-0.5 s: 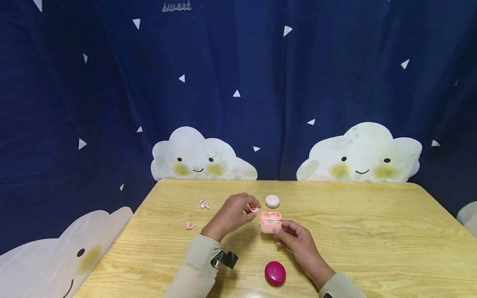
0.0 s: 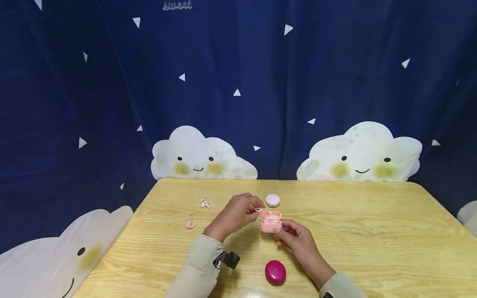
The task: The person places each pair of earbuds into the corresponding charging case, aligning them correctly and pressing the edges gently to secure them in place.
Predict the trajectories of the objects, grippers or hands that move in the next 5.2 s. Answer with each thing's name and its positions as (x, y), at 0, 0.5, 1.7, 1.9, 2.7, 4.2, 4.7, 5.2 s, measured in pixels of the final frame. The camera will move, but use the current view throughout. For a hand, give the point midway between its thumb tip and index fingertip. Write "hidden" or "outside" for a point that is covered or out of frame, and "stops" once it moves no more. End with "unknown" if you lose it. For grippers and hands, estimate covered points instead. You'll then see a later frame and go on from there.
peach-pink earbud: (259, 210) (262, 214) (263, 218) (263, 219) stops
left hand: (264, 211) (266, 215) (267, 219) (267, 219) (267, 219) (267, 217) (262, 214) (239, 207)

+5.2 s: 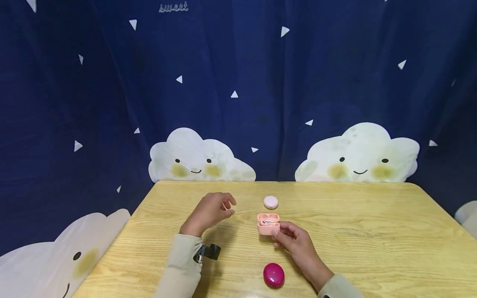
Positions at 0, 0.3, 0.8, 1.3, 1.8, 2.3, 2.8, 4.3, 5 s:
peach-pink earbud: (188, 228) (188, 228) (188, 228) (188, 228) (188, 228) (188, 228) (191, 229) (202, 218) (221, 208)
left hand: (237, 209) (219, 208) (202, 212) (198, 212) (199, 214) (197, 218) (187, 227) (201, 218) (224, 210)

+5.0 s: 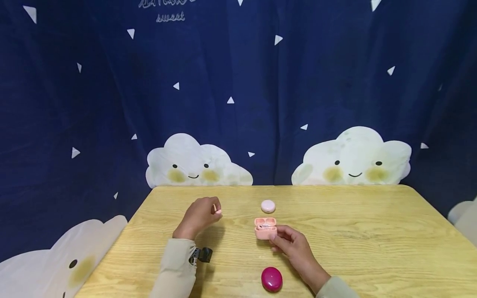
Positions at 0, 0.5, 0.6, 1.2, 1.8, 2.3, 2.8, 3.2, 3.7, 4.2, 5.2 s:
peach-pink earbud: (218, 211) (232, 205) (234, 204) (237, 204) (241, 206) (246, 208) (254, 210) (260, 214) (266, 217) (270, 222) (272, 225)
left hand: (222, 213) (237, 206) (239, 205) (243, 207) (247, 208) (253, 207) (259, 210) (264, 214) (270, 216) (274, 222) (275, 226)

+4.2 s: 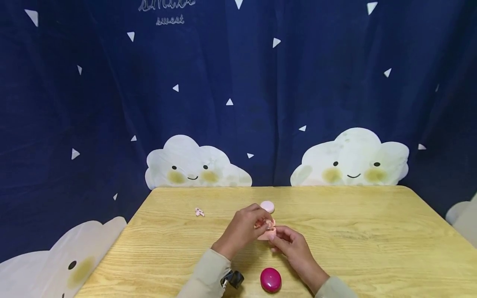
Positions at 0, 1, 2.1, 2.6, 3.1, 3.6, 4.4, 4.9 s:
left hand: (272, 222) (273, 226) (273, 226) (273, 226) (273, 226) (271, 220) (259, 223) (263, 229)

